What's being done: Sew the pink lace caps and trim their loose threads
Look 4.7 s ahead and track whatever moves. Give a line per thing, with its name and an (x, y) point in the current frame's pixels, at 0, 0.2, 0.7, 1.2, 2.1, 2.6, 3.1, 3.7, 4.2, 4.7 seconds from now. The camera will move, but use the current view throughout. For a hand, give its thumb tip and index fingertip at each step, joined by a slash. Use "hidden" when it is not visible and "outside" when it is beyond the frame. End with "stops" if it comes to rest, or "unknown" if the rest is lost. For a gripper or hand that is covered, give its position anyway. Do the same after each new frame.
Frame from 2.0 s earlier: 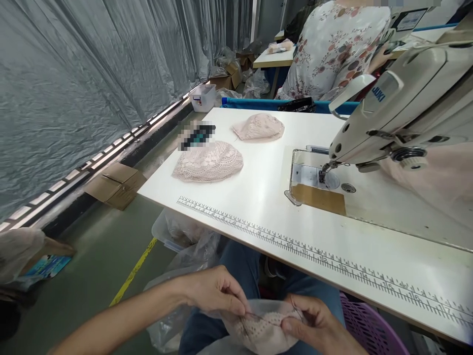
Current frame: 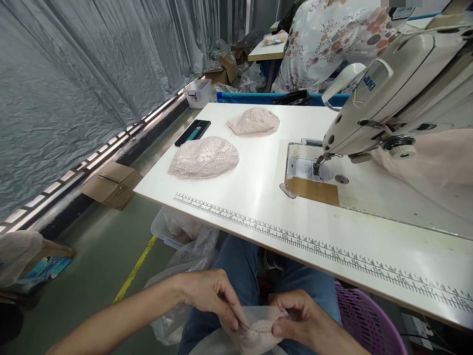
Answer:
pink lace cap with sheer mesh lining: (257, 330) (256, 326) (261, 328) (261, 329) (258, 338) (256, 339) (254, 339) (254, 342) (253, 344) (257, 346)
left hand: (240, 335)/(250, 324) (238, 329)/(249, 319) (240, 325)/(251, 316) (237, 337)/(248, 323) (244, 342)/(247, 333) (239, 342)/(241, 331) (239, 345)/(242, 332) (238, 343)/(239, 335) (241, 348)/(242, 341) (245, 348)/(246, 344)
right hand: (270, 332)/(270, 335) (273, 329)/(271, 331) (280, 316)/(283, 330) (277, 320)/(277, 333) (272, 345)/(279, 348) (272, 350)/(274, 349) (268, 340)/(275, 348) (276, 346)/(263, 332) (268, 339)/(266, 342) unknown

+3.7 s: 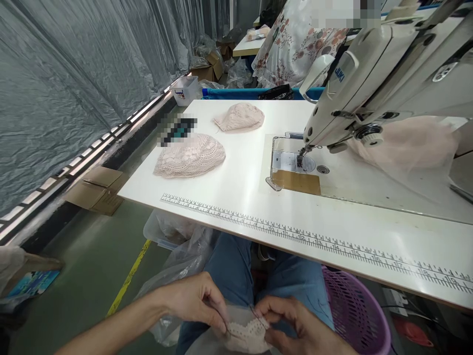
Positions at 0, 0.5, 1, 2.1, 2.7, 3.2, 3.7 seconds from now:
pink lace cap with sheer mesh lining: (246, 333) (244, 335) (248, 337) (242, 336) (245, 336) (243, 338) (246, 343)
left hand: (229, 336)/(232, 328) (232, 341)/(234, 334) (236, 340)/(238, 336) (236, 326)/(238, 329) (230, 337)/(239, 328) (226, 343)/(236, 329) (225, 351)/(240, 339)
right hand: (267, 334)/(255, 323) (259, 329)/(258, 332) unknown

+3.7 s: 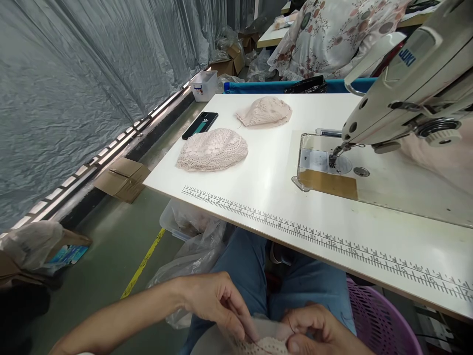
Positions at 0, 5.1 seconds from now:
pink lace cap with sheer mesh lining: (266, 342) outside
left hand: (247, 346)/(259, 337) outside

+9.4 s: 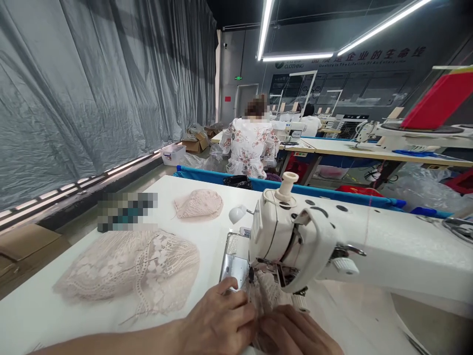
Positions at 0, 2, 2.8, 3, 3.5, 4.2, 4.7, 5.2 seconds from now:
pink lace cap with sheer mesh lining: (268, 301) (265, 281) hidden hidden hidden hidden hidden hidden
left hand: (257, 318)/(247, 329) (237, 293)/(241, 292) unknown

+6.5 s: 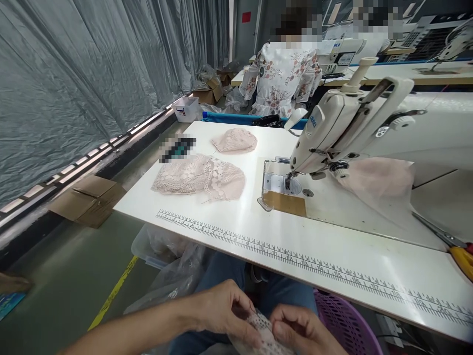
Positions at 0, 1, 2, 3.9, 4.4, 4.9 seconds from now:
pink lace cap with sheer mesh lining: (262, 335) (256, 342) hidden (280, 346) outside (263, 341)
left hand: outside/(251, 340) (246, 346)/(251, 338) (236, 342)/(236, 333) (308, 342)/(283, 334) (278, 341)/(283, 349) (266, 320)/(274, 318)
right hand: (270, 324)/(276, 345) (275, 343)/(269, 354) unknown

